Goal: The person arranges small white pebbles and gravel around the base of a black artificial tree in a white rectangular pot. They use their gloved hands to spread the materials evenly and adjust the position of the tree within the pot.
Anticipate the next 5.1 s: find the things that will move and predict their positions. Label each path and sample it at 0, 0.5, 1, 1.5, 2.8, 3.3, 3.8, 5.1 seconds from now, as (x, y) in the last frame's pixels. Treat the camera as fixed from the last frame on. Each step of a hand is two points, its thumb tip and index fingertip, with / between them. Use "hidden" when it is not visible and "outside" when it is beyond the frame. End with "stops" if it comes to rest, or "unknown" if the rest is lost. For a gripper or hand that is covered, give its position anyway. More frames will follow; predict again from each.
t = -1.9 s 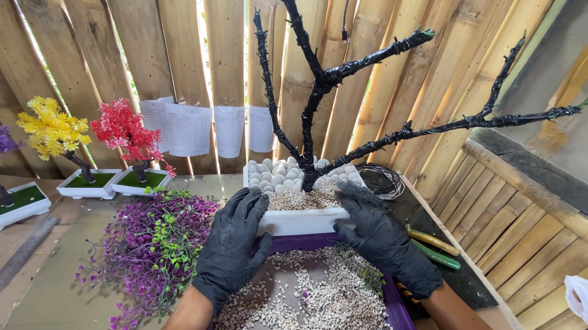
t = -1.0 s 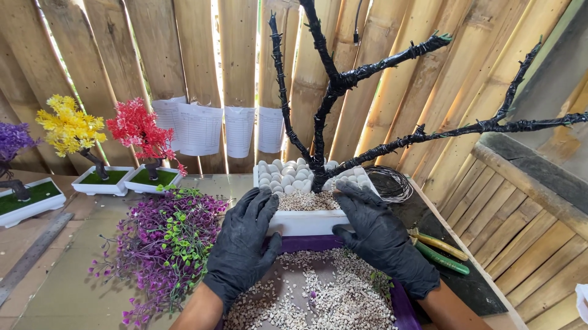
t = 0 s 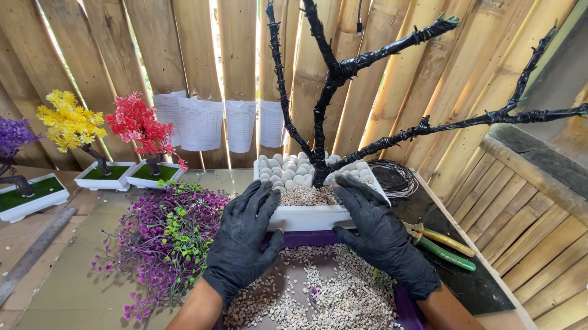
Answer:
left hand: (279, 234)/(279, 194) (283, 234)/(283, 193) (287, 224)/(300, 191) (283, 226)/(308, 202) (358, 233)/(377, 191) (372, 223)/(370, 173) (368, 222)/(370, 177) (362, 223)/(375, 185)
right hand: (336, 226)/(333, 186) (335, 226)/(335, 188) (354, 218)/(364, 182) (351, 222)/(357, 189) (361, 215)/(376, 179) (364, 210)/(385, 176) (370, 215)/(382, 179) (367, 218)/(374, 184)

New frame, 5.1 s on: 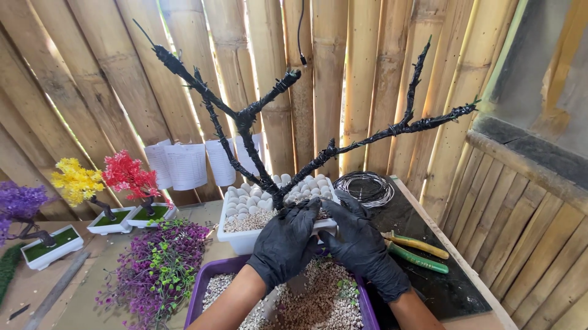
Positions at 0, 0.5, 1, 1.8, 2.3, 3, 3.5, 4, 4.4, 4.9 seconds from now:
left hand: (314, 239)/(317, 203) (317, 250)/(320, 210) (323, 247)/(317, 204) (312, 244)/(308, 204) (296, 243)/(302, 212) (320, 246)/(320, 201) (324, 249)/(328, 210) (269, 266)/(274, 224) (239, 262)/(242, 223) (252, 259)/(253, 220)
right hand: (324, 233)/(322, 201) (326, 236)/(320, 204) (322, 233)/(319, 202) (323, 230)/(308, 223) (315, 235)/(309, 211) (316, 232)/(320, 200) (321, 230)/(330, 195) (319, 232)/(317, 206) stops

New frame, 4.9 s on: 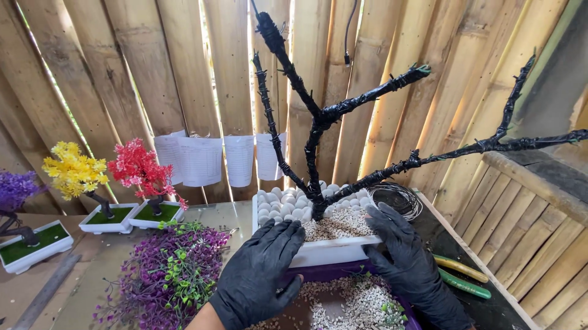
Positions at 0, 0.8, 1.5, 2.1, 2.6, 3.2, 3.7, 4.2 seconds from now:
left hand: (301, 278)/(304, 232) (305, 275)/(301, 232) (269, 290)/(267, 298) (227, 273)/(249, 259) (229, 272)/(249, 257) (234, 272)/(253, 261) (240, 273)/(254, 271) (251, 279)/(258, 277)
right hand: (368, 247)/(366, 219) (360, 256)/(365, 222) (347, 273)/(347, 262) outside/(273, 317) outside/(209, 297) outside outside outside/(330, 321)

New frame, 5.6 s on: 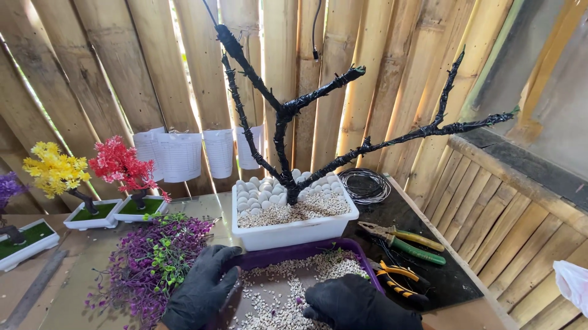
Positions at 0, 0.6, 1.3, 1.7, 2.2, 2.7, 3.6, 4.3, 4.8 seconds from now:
small green artificial leaf sprig: (337, 254) (337, 254) hidden hidden (340, 251) (318, 240) (298, 236) (242, 203) (242, 215)
left hand: (237, 270)/(240, 252) (241, 282)/(242, 263) (327, 246)/(330, 254) (335, 245)/(334, 253) (337, 256)/(342, 257) (318, 254)/(317, 245) (295, 244)/(295, 242) (240, 213)/(237, 210) (242, 223)/(239, 221)
right hand: (303, 313)/(316, 306) (368, 294)/(367, 288) (379, 275)/(379, 277) (376, 275)/(377, 275) (348, 254)/(347, 256) (322, 244)/(331, 249) (299, 225)/(298, 223) (295, 221)/(290, 214) (298, 219)/(295, 215)

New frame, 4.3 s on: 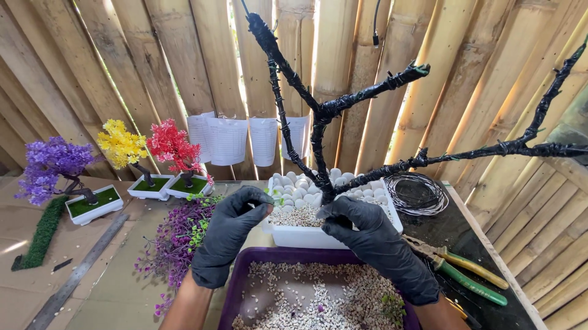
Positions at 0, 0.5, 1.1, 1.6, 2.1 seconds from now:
small green artificial leaf sprig: (275, 196) (274, 207) (269, 209) (273, 212) (267, 215)
left hand: (270, 208)/(267, 204) (272, 217)/(269, 215) (266, 216)/(263, 216) (270, 220)/(267, 221) (264, 221)/(261, 209)
right hand: (324, 226)/(321, 217) (328, 224)/(325, 219) (327, 226)/(326, 224) stops

